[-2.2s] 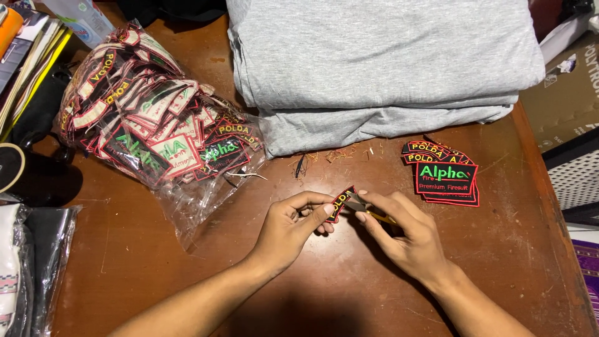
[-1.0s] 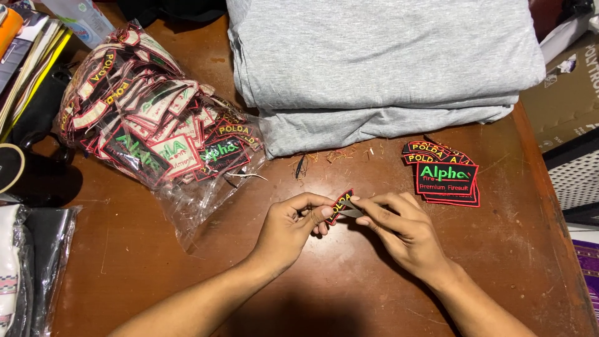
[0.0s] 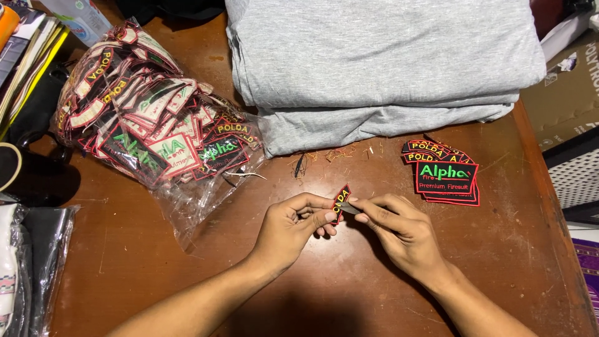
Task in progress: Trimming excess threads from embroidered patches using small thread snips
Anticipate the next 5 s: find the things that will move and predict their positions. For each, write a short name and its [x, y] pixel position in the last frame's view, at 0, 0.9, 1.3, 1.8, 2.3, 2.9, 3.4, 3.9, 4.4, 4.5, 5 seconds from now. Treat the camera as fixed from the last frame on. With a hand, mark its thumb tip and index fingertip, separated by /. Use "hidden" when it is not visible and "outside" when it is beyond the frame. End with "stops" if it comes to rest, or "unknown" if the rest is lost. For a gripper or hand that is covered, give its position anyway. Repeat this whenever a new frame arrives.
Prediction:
curved black POLDA patch with red border: [340, 203] [341, 203] [342, 204] [346, 220] [343, 225] [354, 214] [351, 208] [343, 194] [345, 196] [345, 196] [340, 197]
yellow-handled thread snips: [365, 212] [367, 212] [386, 197] [382, 219] [379, 223] [390, 212] [386, 212] [367, 212] stops
left hand: [335, 215]/[337, 209] [336, 216]/[338, 210] [338, 215]/[339, 206] [329, 204]/[333, 212] [341, 223]/[335, 198] [344, 227]/[337, 200] [339, 220]/[326, 193] [326, 205]/[329, 198] [330, 210]/[331, 202] [332, 212]/[331, 203] [336, 217]/[337, 205]
right hand: [360, 222]/[354, 203] [360, 221]/[353, 200] [375, 202]/[377, 171] [358, 221]/[358, 213] [356, 226]/[353, 221] [365, 212]/[364, 207] [366, 213]/[366, 204] [359, 219]/[358, 193] [357, 222]/[354, 195] stops

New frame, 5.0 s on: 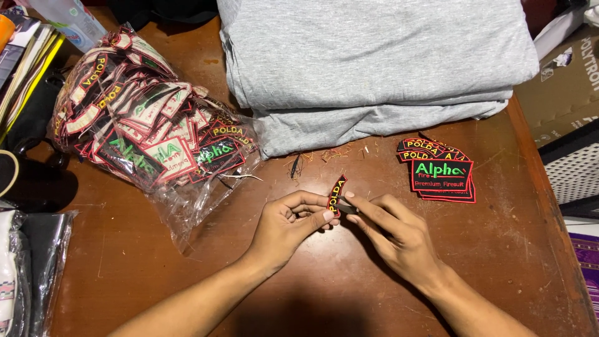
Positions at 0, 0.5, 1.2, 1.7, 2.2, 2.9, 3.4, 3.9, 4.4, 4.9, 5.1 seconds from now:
yellow-handled thread snips: [361, 212] [366, 213] [362, 213] [360, 214] [359, 214] [358, 215] [360, 216] [375, 197] [364, 208] stops
right hand: [352, 224]/[351, 195] [362, 224]/[349, 205] [356, 224]/[347, 201] [353, 219]/[343, 205] [354, 220]/[343, 205] [352, 219]/[340, 208] [351, 220]/[340, 207] [367, 199]/[361, 176] [356, 213]/[353, 193] [355, 218]/[353, 193] [355, 220]/[352, 196]

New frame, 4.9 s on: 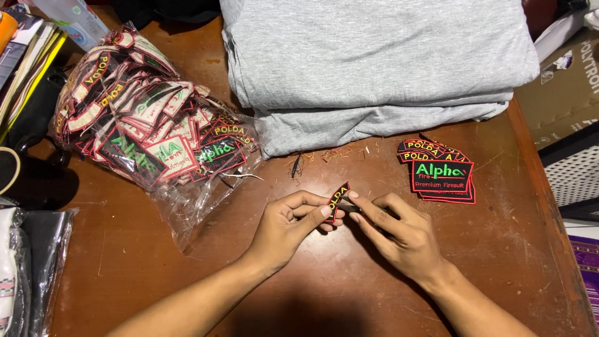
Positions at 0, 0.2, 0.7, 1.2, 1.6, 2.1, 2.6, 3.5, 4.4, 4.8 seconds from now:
curved black POLDA patch with red border: [336, 201] [335, 202] [335, 201] [332, 202] [332, 201] [332, 202] [331, 201] [333, 211] [334, 213] [335, 224]
left hand: [328, 211]/[334, 206] [329, 211]/[335, 206] [329, 212]/[336, 210] [328, 212]/[332, 215] [328, 210]/[334, 213] [327, 211]/[332, 211] [328, 209]/[333, 216] [327, 213]/[332, 223] [328, 214]/[333, 221] [329, 224]/[333, 232]
right hand: [356, 218]/[354, 193] [356, 220]/[353, 195] [353, 223]/[351, 195] [354, 224]/[346, 196] [353, 223]/[350, 194] [352, 224]/[346, 196] [354, 220]/[350, 196] [364, 223]/[345, 208] [363, 219]/[351, 208] [369, 220]/[349, 218]

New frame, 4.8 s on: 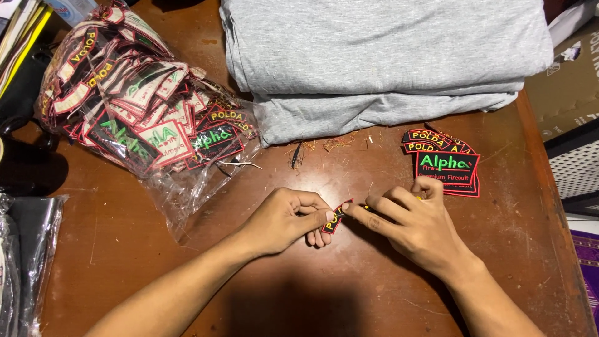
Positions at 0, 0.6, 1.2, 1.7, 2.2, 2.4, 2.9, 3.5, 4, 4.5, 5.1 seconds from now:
curved black POLDA patch with red border: [336, 216] [334, 222] [337, 199] [337, 199] [336, 197] [337, 199] [342, 199] [341, 201] [341, 200] [336, 193] [339, 193]
left hand: [330, 215]/[335, 224] [331, 218]/[335, 227] [331, 201]/[334, 198] [328, 201]/[333, 199] [327, 201]/[332, 196] [329, 202]/[333, 198] [335, 218]/[339, 201] [334, 219]/[337, 204] [336, 219]/[338, 203] [332, 206]/[335, 199] [332, 208]/[336, 199]
right hand: [372, 213]/[351, 210] [375, 213]/[349, 211] [372, 206]/[354, 191] [362, 215]/[350, 195] [365, 210]/[353, 192] [359, 211]/[350, 191] [361, 211]/[352, 194] [361, 212]/[350, 197] [362, 212]/[352, 200] [365, 212]/[359, 192] [368, 212]/[357, 190]

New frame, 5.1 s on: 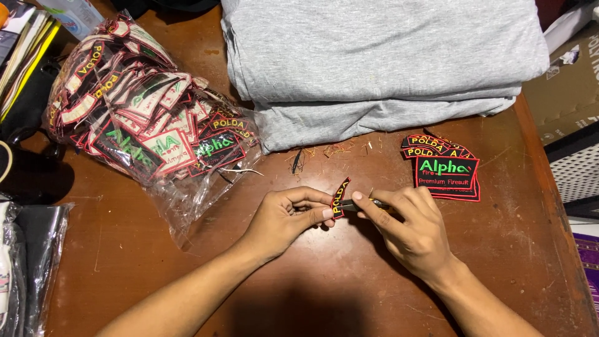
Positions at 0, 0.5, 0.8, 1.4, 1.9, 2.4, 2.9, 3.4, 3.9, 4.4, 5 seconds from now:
left hand: [332, 213]/[336, 204] [332, 215]/[335, 207] [332, 214]/[335, 209] [333, 217]/[335, 195] [334, 217]/[327, 189] [334, 219]/[336, 210] [333, 220]/[335, 214] [334, 222]/[336, 214] [335, 219]/[338, 211] stops

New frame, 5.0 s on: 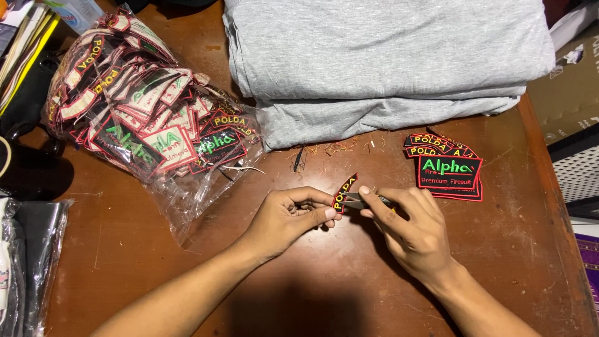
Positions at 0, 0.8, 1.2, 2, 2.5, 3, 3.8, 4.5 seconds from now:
right hand: [366, 214]/[365, 191] [360, 218]/[360, 192] [375, 221]/[356, 201] [366, 218]/[355, 199] [363, 219]/[353, 201] [364, 220]/[351, 202] [362, 208]/[354, 193] [360, 214]/[350, 201]

